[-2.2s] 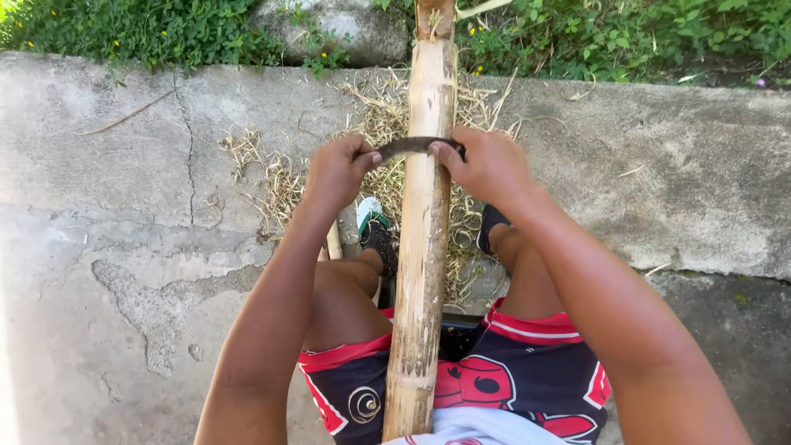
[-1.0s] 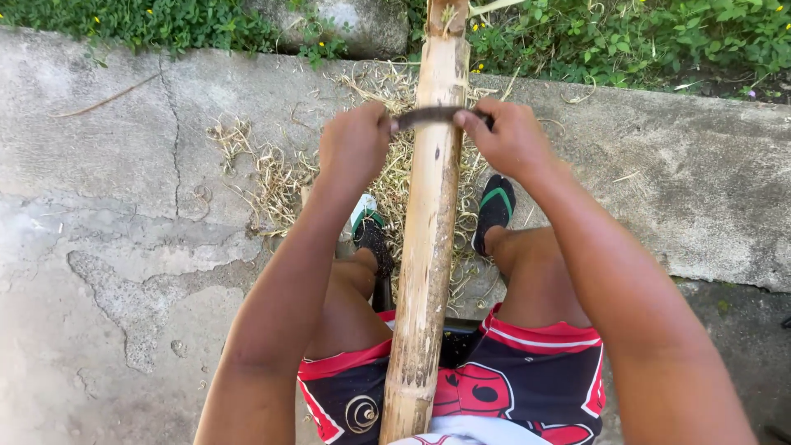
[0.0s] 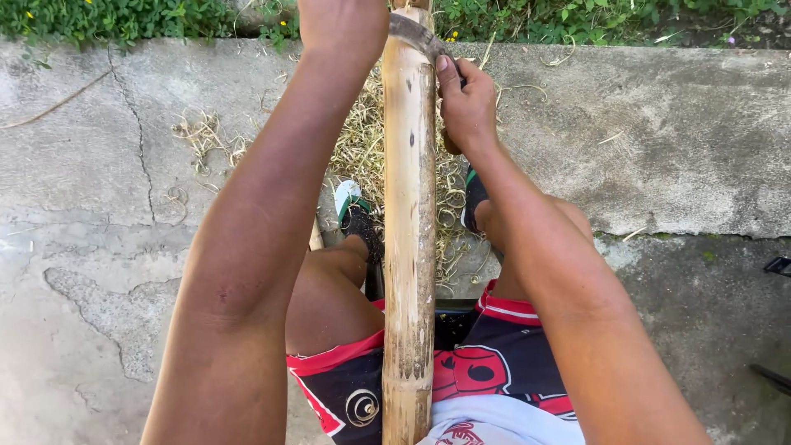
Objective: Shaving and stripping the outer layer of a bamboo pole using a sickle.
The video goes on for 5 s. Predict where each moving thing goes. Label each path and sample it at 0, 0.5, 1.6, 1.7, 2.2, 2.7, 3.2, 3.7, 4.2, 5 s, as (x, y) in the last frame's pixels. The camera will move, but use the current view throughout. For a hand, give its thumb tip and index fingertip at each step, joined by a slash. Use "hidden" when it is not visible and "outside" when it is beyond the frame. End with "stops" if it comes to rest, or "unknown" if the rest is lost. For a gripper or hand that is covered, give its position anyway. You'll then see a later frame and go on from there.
curved metal sickle: (426, 42) (429, 78) (423, 132) (426, 88) (425, 87) (430, 149) (421, 296) (419, 137) (410, 65) (421, 152)
right hand: (439, 60)/(443, 88) (440, 96)/(436, 131) (443, 136)/(454, 157) (443, 104)/(452, 127) (441, 102)/(449, 120) (445, 164)/(457, 178) (445, 297)/(459, 297) (440, 144)/(457, 157) (434, 72)/(454, 92) (443, 162)/(461, 175)

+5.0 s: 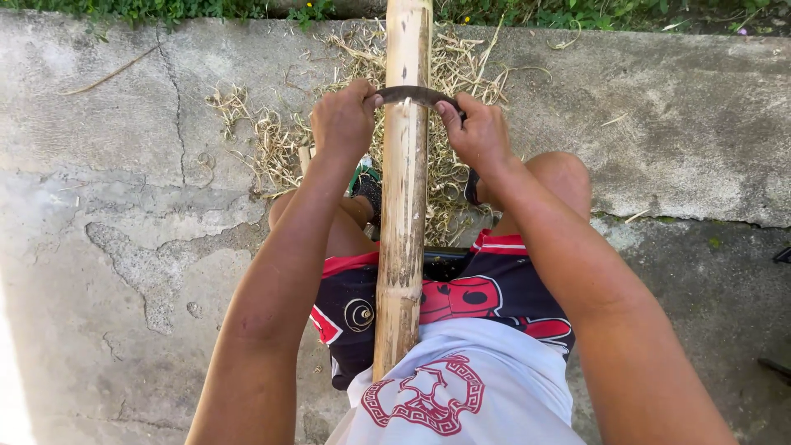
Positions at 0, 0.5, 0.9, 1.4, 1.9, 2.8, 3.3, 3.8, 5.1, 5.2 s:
curved metal sickle: (420, 94) (418, 207) (416, 190) (415, 26) (422, 102) (411, 64) (411, 129) (413, 252) (416, 16) (417, 16)
left hand: (380, 91)/(373, 100) (376, 209)/(369, 214) (367, 198)/(368, 203) (373, 21)/(369, 30) (382, 95)/(376, 106) (367, 69)/(368, 85) (369, 131)/(368, 145) (364, 262)/(360, 261) outside/(389, 0) outside
right hand: (440, 103)/(457, 119) (440, 216)/(457, 224) (441, 189)/(455, 199) (438, 33)/(453, 50) (444, 110)/(459, 129) (432, 74)/(449, 89) (432, 137)/(452, 151) (429, 264)/(442, 250) (452, 24)/(451, 16) (450, 21)/(450, 13)

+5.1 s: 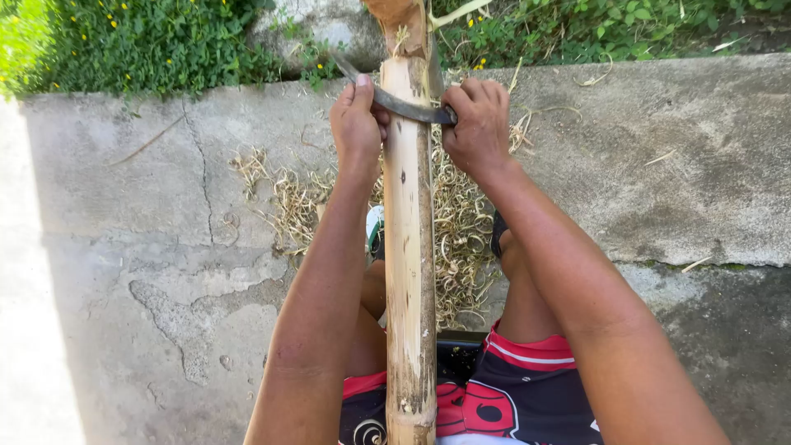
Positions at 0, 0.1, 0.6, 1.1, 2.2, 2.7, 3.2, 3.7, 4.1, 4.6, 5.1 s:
curved metal sickle: (410, 111) (411, 112) (408, 88) (409, 86) (416, 49) (415, 119) (417, 62) (407, 124) (408, 96) (410, 62) (402, 86)
left hand: (363, 79)/(379, 101) (364, 76)/(380, 99) (355, 53)/(375, 78) (352, 71)/(370, 87) (358, 42)/(372, 61) (365, 95)/(383, 115) (362, 49)/(377, 74) (358, 112)/(376, 118) (357, 82)/(373, 98) (354, 52)/(367, 65) (354, 73)/(372, 87)
right hand: (450, 113)/(449, 107) (448, 110)/(447, 104) (446, 83)/(440, 75) (450, 89)/(438, 77) (450, 70)/(446, 56) (455, 111)/(451, 109) (459, 70)/(452, 69) (455, 112)/(448, 102) (452, 86)/(450, 82) (453, 71)/(443, 59) (452, 78)/(447, 65)

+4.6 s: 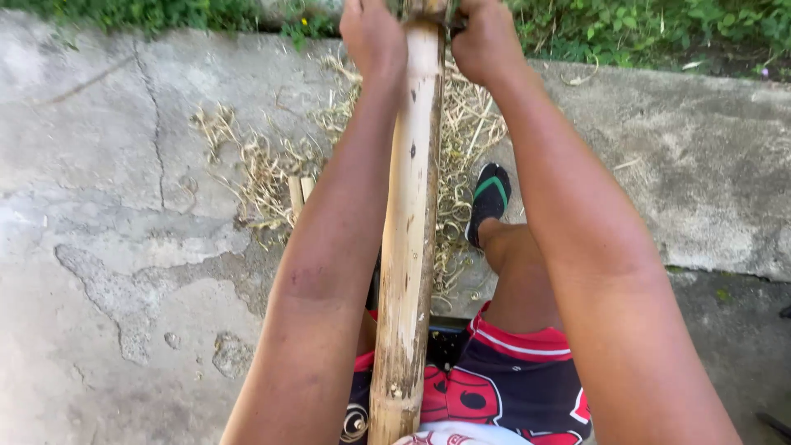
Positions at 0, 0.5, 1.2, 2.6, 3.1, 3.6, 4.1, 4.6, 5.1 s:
curved metal sickle: (426, 19) (416, 45) (435, 31) (432, 14) (425, 66) (425, 28) (433, 45) (454, 9) (454, 67)
left hand: outside/(380, 16) (365, 24)/(383, 42) (445, 152)/(379, 98) outside/(389, 12) (379, 28)/(395, 53) outside/(402, 14) (383, 8)/(365, 28) outside (409, 51)/(405, 54)
right hand: (470, 36)/(460, 20) (472, 41)/(469, 26) (471, 68)/(470, 47) (466, 21)/(464, 17) (466, 62)/(464, 58) (455, 18)/(463, 10) (450, 65)/(459, 61) (468, 21)/(470, 58) (464, 77)/(468, 117)

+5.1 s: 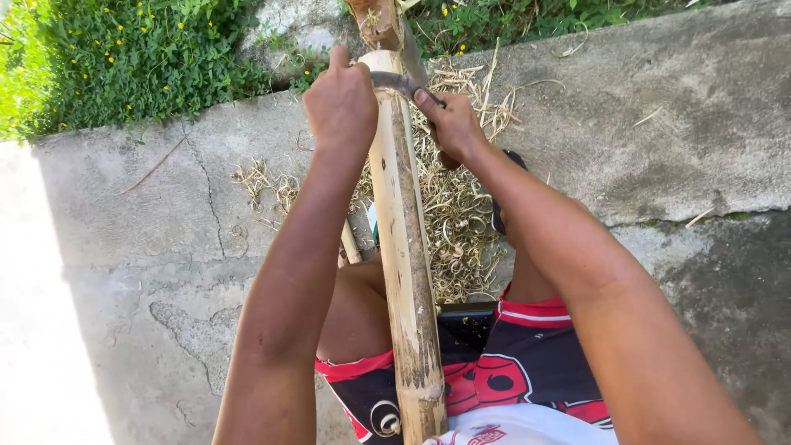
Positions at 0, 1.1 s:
curved metal sickle: (405, 87) (393, 158)
thick bamboo pole: (404, 253) (437, 321)
left hand: (361, 83)/(358, 86) (468, 280)/(448, 271)
right hand: (417, 93)/(432, 127) (415, 167)/(420, 195)

